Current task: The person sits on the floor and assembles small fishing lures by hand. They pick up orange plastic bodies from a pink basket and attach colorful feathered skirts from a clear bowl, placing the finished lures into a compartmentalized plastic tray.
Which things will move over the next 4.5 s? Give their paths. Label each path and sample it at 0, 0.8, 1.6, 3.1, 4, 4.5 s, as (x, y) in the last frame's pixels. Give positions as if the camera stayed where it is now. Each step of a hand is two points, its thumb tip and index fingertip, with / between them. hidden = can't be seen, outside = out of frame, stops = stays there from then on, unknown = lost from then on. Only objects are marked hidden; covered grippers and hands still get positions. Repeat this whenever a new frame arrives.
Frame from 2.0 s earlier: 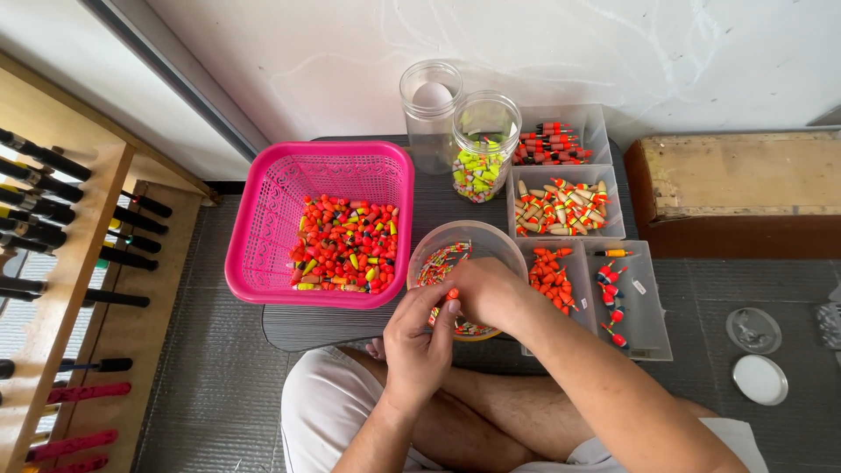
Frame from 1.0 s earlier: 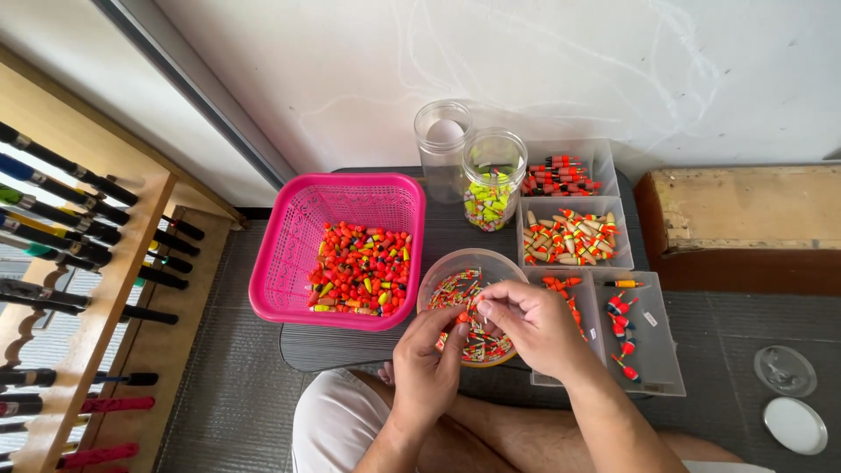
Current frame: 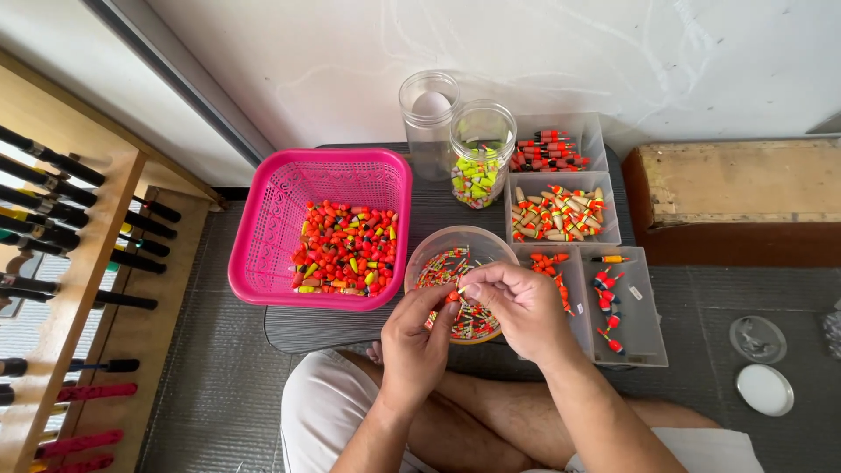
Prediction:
small orange lure body: (453, 296) (455, 301) (445, 299) (439, 295) (432, 294) (432, 293)
left hand: (453, 302)/(453, 284) (453, 305)/(454, 292) (445, 301)/(445, 285) (439, 301)/(439, 285) (438, 297)/(436, 284) (432, 298)/(434, 286)
right hand: (468, 286)/(463, 283) (465, 291)/(460, 290) (451, 303)/(459, 312) (447, 302)/(444, 309) (457, 310)/(457, 316) (472, 287)/(474, 298)

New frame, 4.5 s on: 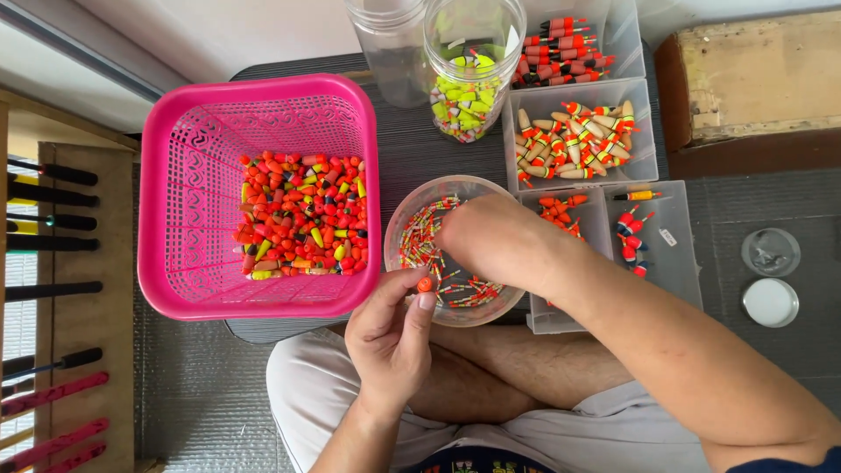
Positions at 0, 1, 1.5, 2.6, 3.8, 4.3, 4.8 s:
small orange lure body: (424, 284) (425, 285) (427, 284) (449, 289) (467, 321) (471, 283) (469, 294)
thin striped lure stem: hidden hidden hidden (462, 279) (477, 307) (484, 269) (479, 287)
left hand: (425, 292)/(426, 274) (427, 293)/(425, 274) (428, 293)/(426, 273) (452, 297)/(450, 276) (463, 324)/(470, 302) (474, 296)/(467, 273) (471, 306)/(472, 287)
right hand: (471, 250)/(475, 264) (486, 273)/(480, 281) (455, 277)/(474, 289) (476, 269)/(467, 271) (489, 302)/(481, 305) (515, 267)/(492, 234) (484, 291)/(479, 283)

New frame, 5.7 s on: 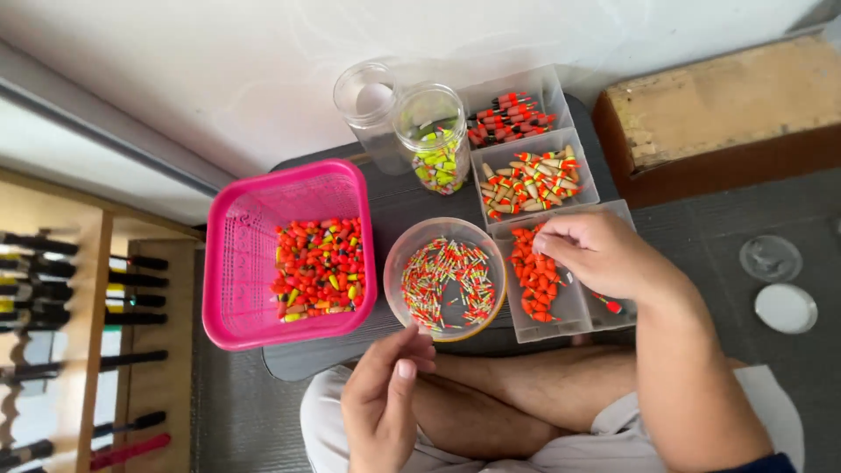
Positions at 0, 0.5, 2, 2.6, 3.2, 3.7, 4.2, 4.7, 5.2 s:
left hand: (406, 365)/(414, 327) (269, 285)/(268, 262) (320, 262)/(331, 264) (342, 264)/(343, 258) (324, 258)/(353, 249) (343, 259)/(350, 251) (350, 275)/(339, 271) (351, 272)/(353, 260) (367, 260)/(357, 259)
right hand: (537, 239)/(560, 263) (551, 237)/(548, 235) (506, 267)/(501, 259) (493, 277)/(486, 268) (485, 283)/(480, 272) (483, 282)/(477, 271) (481, 281)/(473, 270) (470, 280)/(464, 270) (463, 278)/(458, 268)

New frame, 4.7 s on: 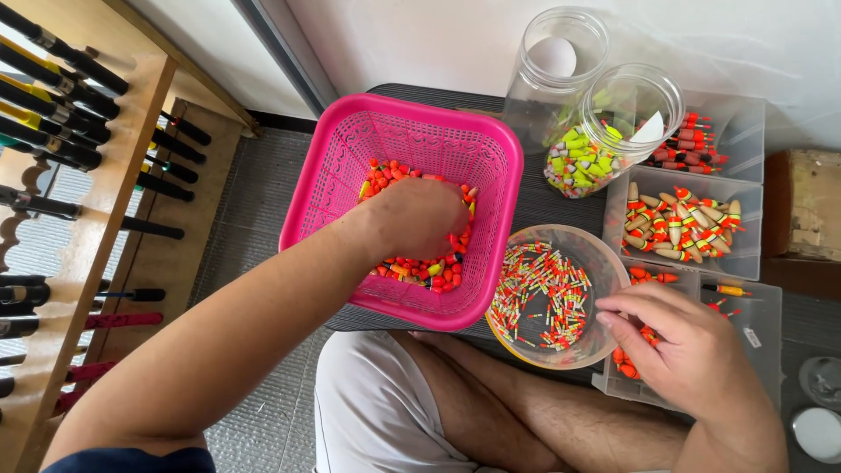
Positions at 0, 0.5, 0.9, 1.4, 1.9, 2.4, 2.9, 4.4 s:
small orange lure body: hidden hidden (428, 279) (423, 414) (432, 400) (433, 401) (514, 375) (573, 334)
left hand: (444, 244)/(447, 230) (466, 238)/(450, 230) (428, 286)/(432, 281) (426, 424)/(421, 415) (434, 414)/(431, 398) (434, 412)/(434, 399) (519, 382)/(520, 368) (564, 342)/(571, 325)
right hand: (606, 320)/(601, 305) (603, 317)/(602, 303) (594, 295)/(573, 293) (566, 314)/(547, 305) (574, 284)/(535, 258) (544, 283)/(539, 287) (602, 317)/(606, 318) (642, 332)/(602, 314)

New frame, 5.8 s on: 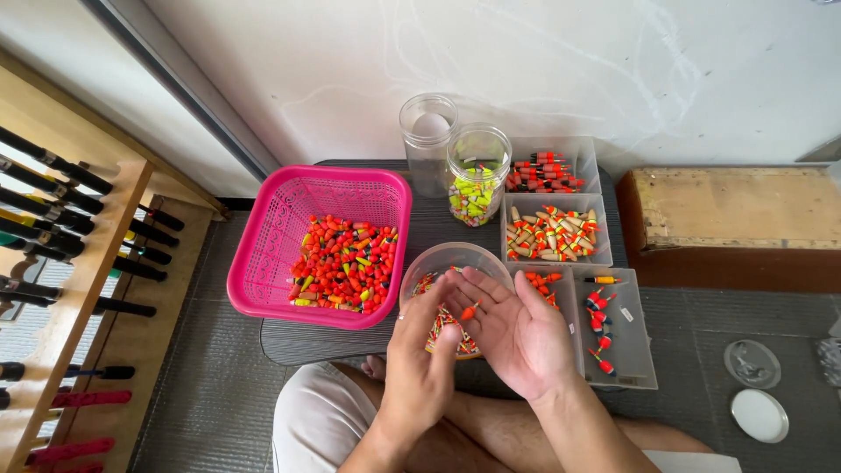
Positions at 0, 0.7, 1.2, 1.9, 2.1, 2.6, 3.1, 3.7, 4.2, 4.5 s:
small orange lure body: hidden hidden hidden hidden hidden hidden (370, 397) (385, 397) (403, 383) (410, 366)
left hand: (454, 324)/(448, 279) (310, 303)/(306, 271) (320, 239)/(322, 246) (337, 247)/(338, 247) (341, 249)/(337, 247) (302, 305)/(317, 307) (363, 401)/(378, 390) (381, 402)/(391, 389) (399, 389)/(408, 376) (406, 372)/(414, 361)
right hand: (520, 270)/(466, 271) (613, 256)/(579, 242) (576, 281)/(565, 261) (518, 296)/(512, 275) (479, 284)/(471, 276) (453, 304)/(441, 311) (457, 306)/(447, 310) (446, 294)/(448, 296) (442, 298)/(449, 302) (448, 307)/(436, 302)

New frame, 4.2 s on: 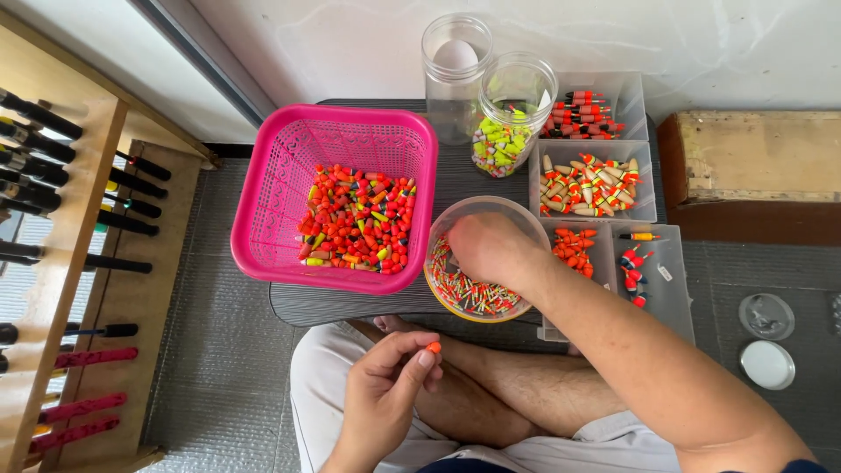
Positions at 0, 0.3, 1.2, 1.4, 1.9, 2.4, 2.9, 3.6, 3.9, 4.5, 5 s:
small orange lure body: (434, 347) (439, 329) (475, 287) (480, 286) (490, 288) (485, 286) (468, 272) (467, 272) (470, 272) (478, 272) (481, 268)
thin striped lure stem: hidden hidden (495, 281) (496, 283) (503, 282) (517, 247) hidden hidden hidden hidden hidden
left hand: (429, 354)/(438, 340) (435, 335)/(443, 323) (469, 293)/(477, 285) (476, 291)/(483, 281) (486, 294)/(489, 284) (479, 290)/(482, 282) (464, 275)/(469, 267) (464, 276)/(471, 266) (469, 276)/(474, 268) (477, 276)/(482, 267) (477, 274)/(481, 264)
right hand: (464, 253)/(470, 257) (472, 263)/(457, 258) (507, 274)/(498, 275) (507, 278)/(499, 278) (514, 277)/(507, 284) (529, 247)/(526, 247) (469, 277)/(459, 272) (480, 257)/(477, 261) (481, 263)/(477, 254) (487, 255)/(483, 242) (496, 251)/(492, 247)

